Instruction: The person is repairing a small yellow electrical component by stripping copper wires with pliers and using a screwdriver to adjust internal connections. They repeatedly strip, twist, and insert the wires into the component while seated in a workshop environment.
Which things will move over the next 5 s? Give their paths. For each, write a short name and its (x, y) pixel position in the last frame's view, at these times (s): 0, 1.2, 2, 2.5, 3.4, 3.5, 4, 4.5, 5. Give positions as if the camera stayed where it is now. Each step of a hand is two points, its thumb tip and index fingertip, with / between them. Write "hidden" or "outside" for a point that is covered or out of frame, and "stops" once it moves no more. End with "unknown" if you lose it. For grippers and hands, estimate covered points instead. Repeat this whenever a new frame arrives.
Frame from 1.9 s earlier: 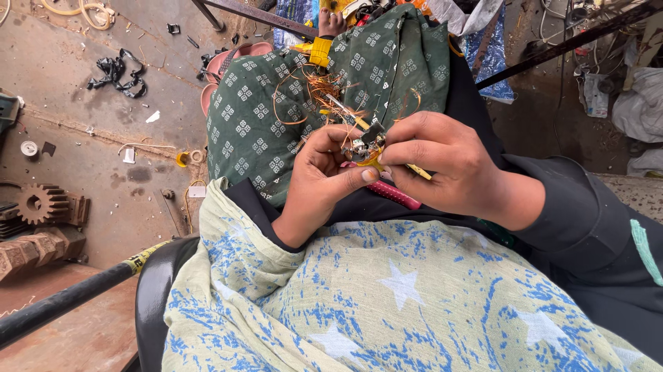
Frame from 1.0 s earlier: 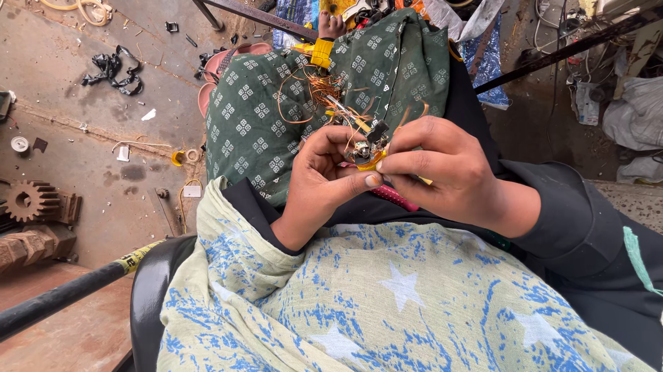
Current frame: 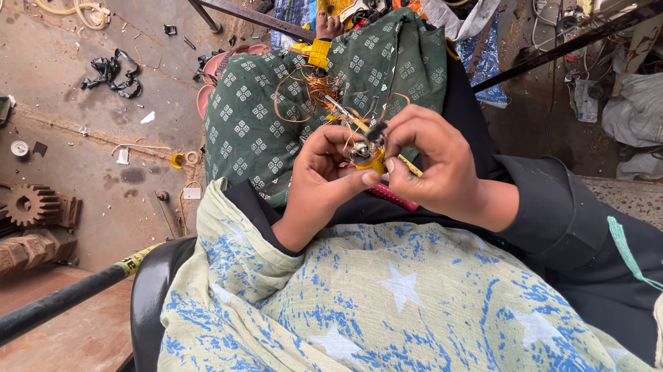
small yellow electrical component: (367, 154) (373, 156) (364, 145) (353, 137) (316, 157) (312, 160) (285, 152) (284, 159) (268, 155)
long yellow screwdriver with green handle: (412, 168) (412, 168) (412, 168) (412, 168) (412, 168) (412, 168) (379, 192) (398, 186) (374, 208)
copper wire strand: (394, 101) hidden (399, 137) (393, 110) (273, 137) (268, 141) (307, 121) hidden hidden
left hand: (371, 175)/(359, 141) (381, 176)/(368, 143) (363, 154)/(363, 131) (338, 136)/(361, 105) (289, 124)/(335, 124) (284, 127)/(324, 138) (253, 125)/(284, 131) (261, 128)/(286, 115) (239, 128)/(254, 125)
right hand: (392, 164)/(392, 150) (378, 168)/(391, 156) (422, 135)/(418, 122) outside (435, 180)/(438, 156) (419, 206)/(418, 169) (441, 219)/(441, 186) (459, 213)/(464, 186) (457, 240)/(438, 204)

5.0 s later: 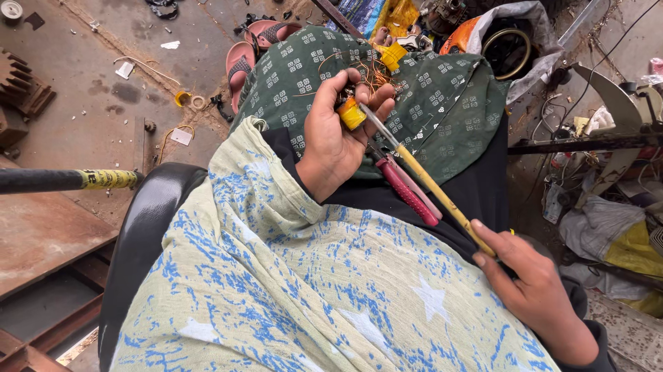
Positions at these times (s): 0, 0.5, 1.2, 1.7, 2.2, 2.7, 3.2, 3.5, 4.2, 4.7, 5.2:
small yellow electrical component: (350, 112) (338, 106) (335, 103) (329, 99) (327, 98) (324, 96) (318, 93) (325, 99) (323, 100) (350, 79) (377, 103)
long yellow screwdriver with green handle: (443, 198) (424, 183) (421, 175) (413, 176) (409, 175) (402, 180) (398, 178) (407, 176) (400, 194) (447, 161) (463, 176)
left hand: (339, 73)/(355, 77) (323, 73)/(342, 77) (314, 77)/(338, 82) (293, 77)/(333, 84) (288, 76)/(329, 84) (285, 73)/(328, 82) (279, 62)/(321, 79) (281, 71)/(330, 83) (295, 59)/(328, 87) (373, 71)/(362, 63) (407, 118)/(400, 73)
right hand: (478, 261)/(476, 223) (467, 238)/(455, 205) (465, 227)/(450, 195) (453, 227)/(439, 193) (442, 222)/(427, 191) (436, 222)/(425, 199) (434, 215)/(422, 185) (440, 212)/(434, 184) (433, 219)/(414, 236) (486, 193)/(489, 176) (511, 223)/(510, 189)

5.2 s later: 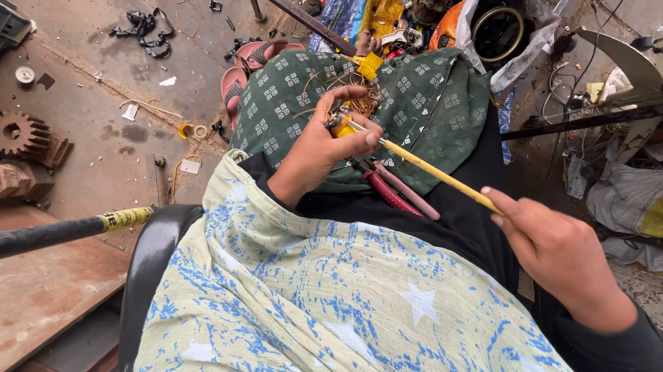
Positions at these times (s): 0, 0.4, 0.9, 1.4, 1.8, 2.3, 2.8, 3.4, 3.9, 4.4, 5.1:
small yellow electrical component: (342, 126) (352, 140) (354, 135) (356, 129) (348, 110) (355, 128) (408, 197) (374, 114) (371, 134) (402, 166) (403, 165)
long yellow screwdriver with green handle: (446, 179) (458, 196) (464, 201) (463, 195) (445, 189) (480, 191) (506, 239) (485, 202) (465, 194) (468, 187) (468, 187)
copper wire strand: hidden hidden hidden hidden hidden hidden (436, 193) (419, 125) hidden hidden (418, 135)
left hand: (370, 136)/(360, 93) (368, 151)/(373, 102) (356, 152)/(380, 107) (373, 147)/(363, 82) (365, 118)/(354, 97) (385, 142)/(360, 126) (418, 245)/(423, 222) (391, 134)/(399, 109) (379, 149)/(377, 116) (408, 184)/(401, 148) (402, 173)/(408, 152)
right hand: (495, 223)/(488, 189) (506, 243)/(495, 208) (525, 252)/(510, 216) (511, 244)/(504, 218) (478, 242)/(473, 213) (509, 224)/(507, 190) (546, 257)/(527, 244) (519, 243)/(509, 216) (487, 224)/(488, 208) (406, 187)/(431, 159) (435, 165)/(429, 162)

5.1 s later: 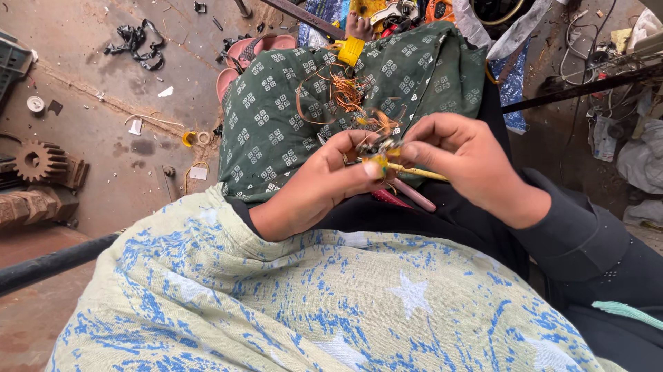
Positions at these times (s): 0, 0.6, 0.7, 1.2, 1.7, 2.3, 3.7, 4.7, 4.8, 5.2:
small yellow electrical component: (377, 156) (371, 164) (368, 160) (349, 158) (345, 158) (357, 153) (329, 164) (294, 166) (291, 166) (277, 167)
copper wire strand: (385, 124) (375, 127) (379, 107) (368, 114) (334, 102) (389, 146) (384, 154) (392, 145) (389, 148) (409, 114)
strip of yellow tape: (392, 154) (393, 162) (397, 156) (390, 164) (475, 79) hidden hidden hidden hidden hidden
left hand: (371, 166)/(381, 142) (369, 157)/(387, 147) (357, 147)/(383, 142) (371, 163)/(366, 141) (354, 160)/(369, 125) (358, 160)/(369, 125) (369, 167)/(367, 146) (369, 144)/(375, 138) (371, 148)/(376, 141) (351, 142)/(352, 133)
right hand: (411, 151)/(405, 149) (412, 157)/(403, 156) (418, 152)/(411, 152) (406, 164)/(406, 160) (489, 83)/(479, 88) (424, 125)/(424, 104) (412, 157)/(405, 151) (414, 141)/(401, 111) (402, 158)/(387, 132) (467, 103)/(468, 87)

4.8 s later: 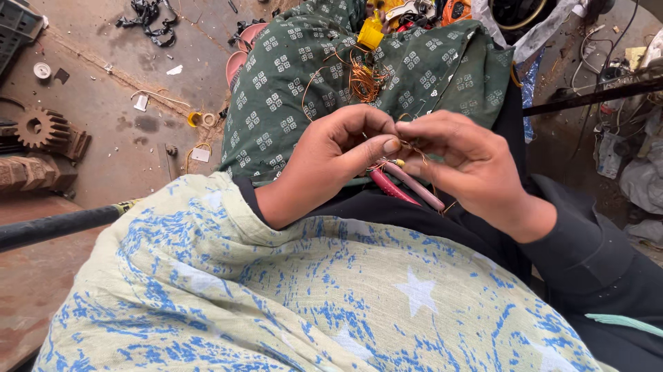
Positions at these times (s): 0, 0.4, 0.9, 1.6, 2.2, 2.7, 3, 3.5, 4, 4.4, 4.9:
small yellow electrical component: (301, 159) (284, 161) stops
copper wire strand: (410, 147) (435, 114) (454, 102) (446, 107) (452, 130) (447, 136) (447, 145) (412, 164) (408, 171) (407, 172) (412, 175)
left hand: (392, 145)/(397, 138) (370, 137)/(372, 128) (361, 130)/(371, 122) (355, 144)/(371, 125) (389, 173)/(386, 165) (380, 166)/(375, 171) (368, 163)/(370, 129) (395, 170)/(406, 166) (400, 174)/(407, 176) (390, 171)/(394, 169) (399, 174)/(402, 175)
right hand: (421, 158)/(409, 131) (497, 107)/(500, 91) (546, 84)/(564, 75) (485, 102)/(491, 91) (510, 93)/(515, 89) (503, 122)/(504, 105) (471, 149)/(464, 130) (427, 176)/(424, 155) (416, 181)/(412, 160) (423, 190)/(413, 159) (415, 184)/(418, 166)

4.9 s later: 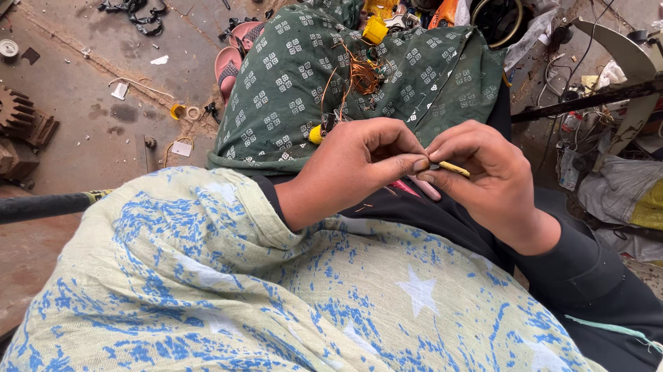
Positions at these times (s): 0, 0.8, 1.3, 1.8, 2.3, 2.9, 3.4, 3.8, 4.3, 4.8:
long yellow screwdriver with green handle: (455, 168) (455, 168) (455, 168) (455, 168) (455, 168) (427, 157) (412, 152) (408, 127) (423, 88) (459, 127)
copper wire strand: (431, 163) (439, 162) (448, 175) (457, 162) (436, 163) (432, 151) (392, 93) (393, 70) (397, 81) (386, 80)
pink-handled pliers: (413, 186) (413, 186) (413, 186) (413, 186) (413, 186) (413, 186) (413, 186) (413, 186) (413, 186) (404, 155)
left hand: (421, 161)/(422, 162) (427, 169)/(435, 151) (434, 170)/(437, 166) (436, 193)/(428, 136) (428, 167)/(433, 168) (423, 158)/(423, 154) (390, 98)/(392, 91) (384, 82)/(383, 75) (384, 95)/(384, 83) (382, 93)/(381, 83)
right hand: (430, 174)/(437, 156) (447, 163)/(451, 153) (455, 171)/(467, 175) (459, 161)/(470, 166) (437, 170)/(446, 156) (441, 158)/(441, 144) (421, 161)/(422, 151) (417, 152)/(411, 134) (433, 102)/(424, 93) (424, 164)/(426, 151)

